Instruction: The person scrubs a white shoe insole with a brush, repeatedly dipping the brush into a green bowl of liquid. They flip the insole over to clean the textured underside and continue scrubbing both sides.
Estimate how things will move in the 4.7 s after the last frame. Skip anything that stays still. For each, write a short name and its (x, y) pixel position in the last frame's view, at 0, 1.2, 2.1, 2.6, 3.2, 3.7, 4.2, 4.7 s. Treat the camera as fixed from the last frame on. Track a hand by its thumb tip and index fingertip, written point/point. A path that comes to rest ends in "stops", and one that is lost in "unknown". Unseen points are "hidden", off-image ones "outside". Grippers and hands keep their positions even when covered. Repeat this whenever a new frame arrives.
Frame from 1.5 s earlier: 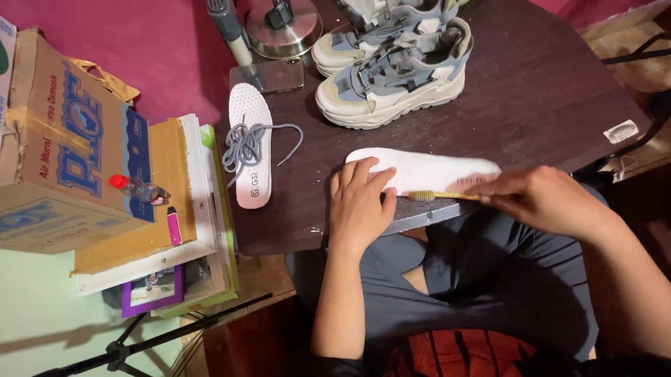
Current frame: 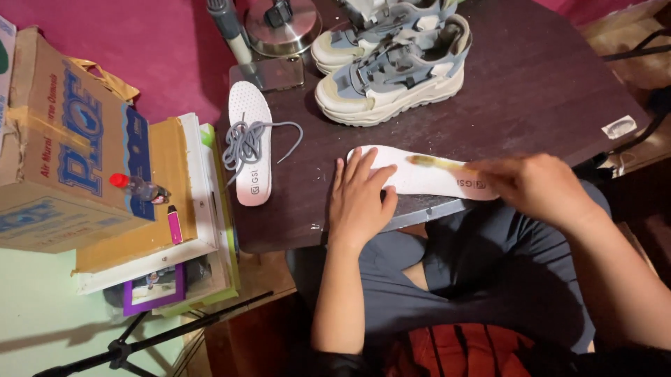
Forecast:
white shoe insole: (425, 174) (426, 176) (428, 174) (427, 175) (427, 173) (428, 175) (431, 175) (429, 139)
yellow toothbrush: (461, 168) (457, 179) (462, 165) (461, 166) (453, 192) (460, 174) (461, 169) (456, 175)
right hand: (492, 181)/(475, 164) (476, 186)/(458, 176) (484, 177)/(470, 161) (486, 186)/(467, 177) (478, 200)/(464, 192) (487, 185)/(474, 176) (483, 181)/(471, 167) (482, 184)/(462, 172)

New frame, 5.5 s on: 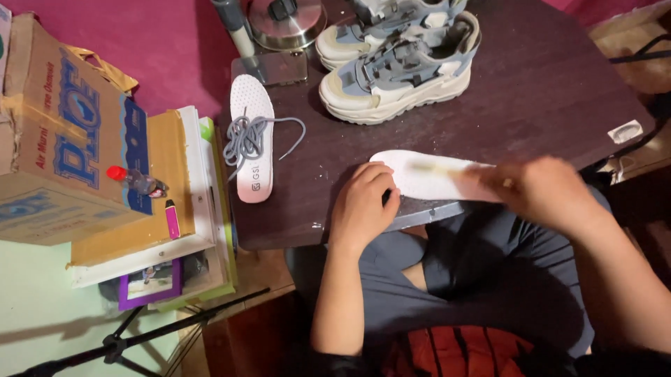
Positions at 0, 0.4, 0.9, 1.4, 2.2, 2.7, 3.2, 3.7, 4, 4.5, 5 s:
white shoe insole: (442, 178) (444, 178) (444, 178) (447, 177) (447, 182) (450, 182) (458, 181) (456, 179) stops
yellow toothbrush: (464, 175) (466, 161) (462, 163) (458, 166) (454, 177) (446, 190) (438, 194) (433, 189) (433, 185) (432, 186) (430, 197)
left hand: (393, 189)/(392, 190) (389, 190)/(390, 191) (388, 192)/(388, 182) (390, 193)/(391, 174) (406, 199)/(391, 159) (409, 204)/(391, 161) (410, 205)/(390, 162) (409, 202)/(389, 161) (410, 202)/(388, 160) (410, 203)/(387, 163) (412, 205)/(385, 167)
right hand: (490, 188)/(481, 177) (497, 178)/(479, 163) (487, 176)/(472, 159) (481, 180)/(466, 166) (483, 190)/(465, 178) (471, 200)/(450, 195) (463, 202)/(444, 196) (460, 194)/(437, 185) (451, 190)/(429, 178) (450, 194)/(429, 180) (447, 204)/(424, 191)

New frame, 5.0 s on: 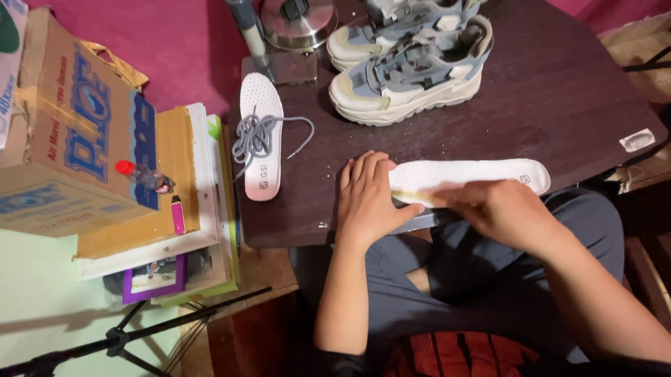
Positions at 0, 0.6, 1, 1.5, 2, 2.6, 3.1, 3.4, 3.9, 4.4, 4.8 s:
white shoe insole: (467, 180) (457, 166) stops
yellow toothbrush: (437, 201) (458, 182) (449, 207) (461, 212) (455, 207) (438, 202) (444, 191) (462, 191) (468, 188) (514, 169) (478, 187)
right hand: (454, 209)/(431, 195) (478, 196)/(467, 181) (477, 226)/(459, 207) (488, 232)/(472, 212) (477, 221)/(461, 205) (464, 217)/(444, 202) (458, 203)/(452, 191) (491, 210)/(472, 192) (491, 208)/(478, 189) (533, 189)/(526, 166) (498, 214)/(483, 190)

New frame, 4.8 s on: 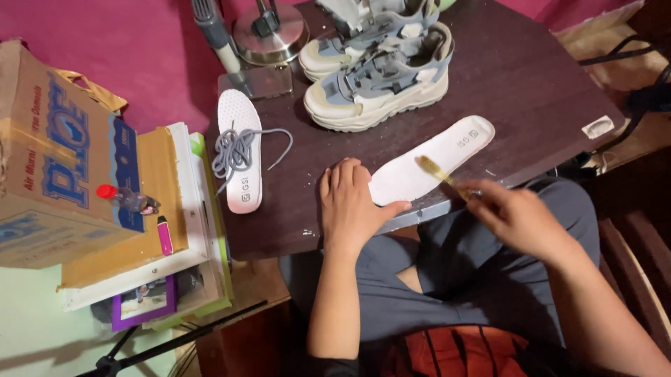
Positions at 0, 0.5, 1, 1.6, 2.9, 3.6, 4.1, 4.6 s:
white shoe insole: (429, 163) (428, 163) (426, 150) (410, 164) (375, 169) (398, 179) (382, 193) (382, 194)
yellow toothbrush: (453, 183) (470, 169) (487, 160) (462, 164) outside (488, 74) (437, 200) (432, 209)
left hand: (406, 204)/(365, 178) (406, 205)/(365, 178) (385, 183)/(378, 189) (387, 191)/(385, 189) (398, 191)/(384, 170) (409, 203)/(407, 173) (398, 237)/(390, 193) (398, 239)/(400, 194)
right hand: (474, 207)/(458, 186) (483, 191)/(474, 174) (497, 195)/(494, 171) (472, 186)/(467, 167) outside (502, 111)/(500, 89) (464, 233)/(448, 202) (456, 238)/(440, 212)

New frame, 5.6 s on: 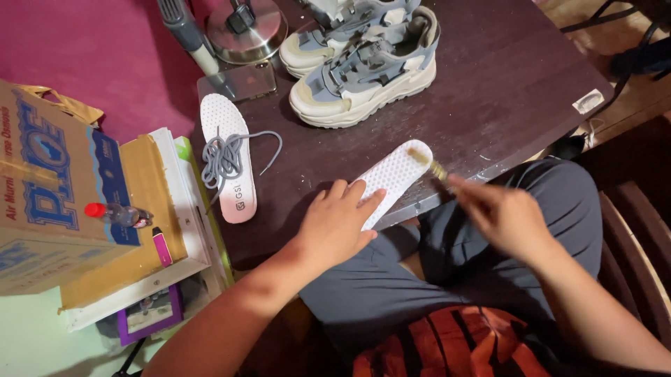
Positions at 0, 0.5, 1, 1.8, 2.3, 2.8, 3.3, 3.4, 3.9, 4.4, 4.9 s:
white shoe insole: (376, 190) (377, 189) (376, 192) (381, 191) (384, 175) (387, 179) (394, 178) (398, 176) stops
yellow toothbrush: (442, 174) (441, 167) (469, 143) (447, 169) (417, 198) (440, 188) (458, 177) (424, 207) (436, 197) (443, 189) (453, 183)
left hand: (372, 235)/(379, 196) (373, 236)/(379, 198) (375, 234)/(380, 191) (391, 245)/(375, 194) (381, 232)/(377, 186) (382, 230)/(378, 193) (388, 228)/(377, 182) (389, 227)/(378, 182) stops
right hand: (460, 206)/(454, 190) (460, 193)/(452, 178) (493, 170)/(478, 146) (475, 203)/(459, 177) (440, 222)/(425, 205) (452, 215)/(446, 199) (471, 205)/(461, 181) (444, 235)/(431, 216) (456, 229)/(445, 217) (467, 226)/(456, 203) (471, 216)/(462, 190)

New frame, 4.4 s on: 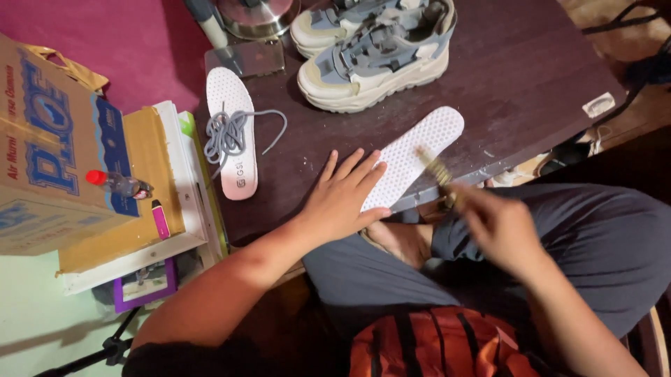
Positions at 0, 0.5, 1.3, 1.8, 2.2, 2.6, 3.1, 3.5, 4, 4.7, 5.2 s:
yellow toothbrush: (445, 179) (455, 174) (442, 177) (428, 189) (420, 207) (451, 178) (431, 210) (448, 181) (445, 182) (448, 177) (440, 187)
left hand: (390, 214)/(385, 164) (389, 213)/(385, 164) (385, 208)/(380, 163) (385, 208)/(376, 167) (383, 207)/(376, 167) (383, 208)/(376, 167) (383, 210)/(374, 167) (384, 210)/(383, 162) (386, 211)/(383, 160) (376, 204)/(381, 161) (379, 205)/(381, 160)
right hand: (465, 217)/(456, 194) (470, 208)/(463, 182) (460, 215)/(452, 189) (447, 222)/(439, 198) (434, 232)/(426, 210) (471, 205)/(468, 183) (455, 229)/(448, 216) (471, 209)/(463, 198) (478, 210)/(477, 227) (475, 212)/(478, 219) (467, 221)/(471, 230)

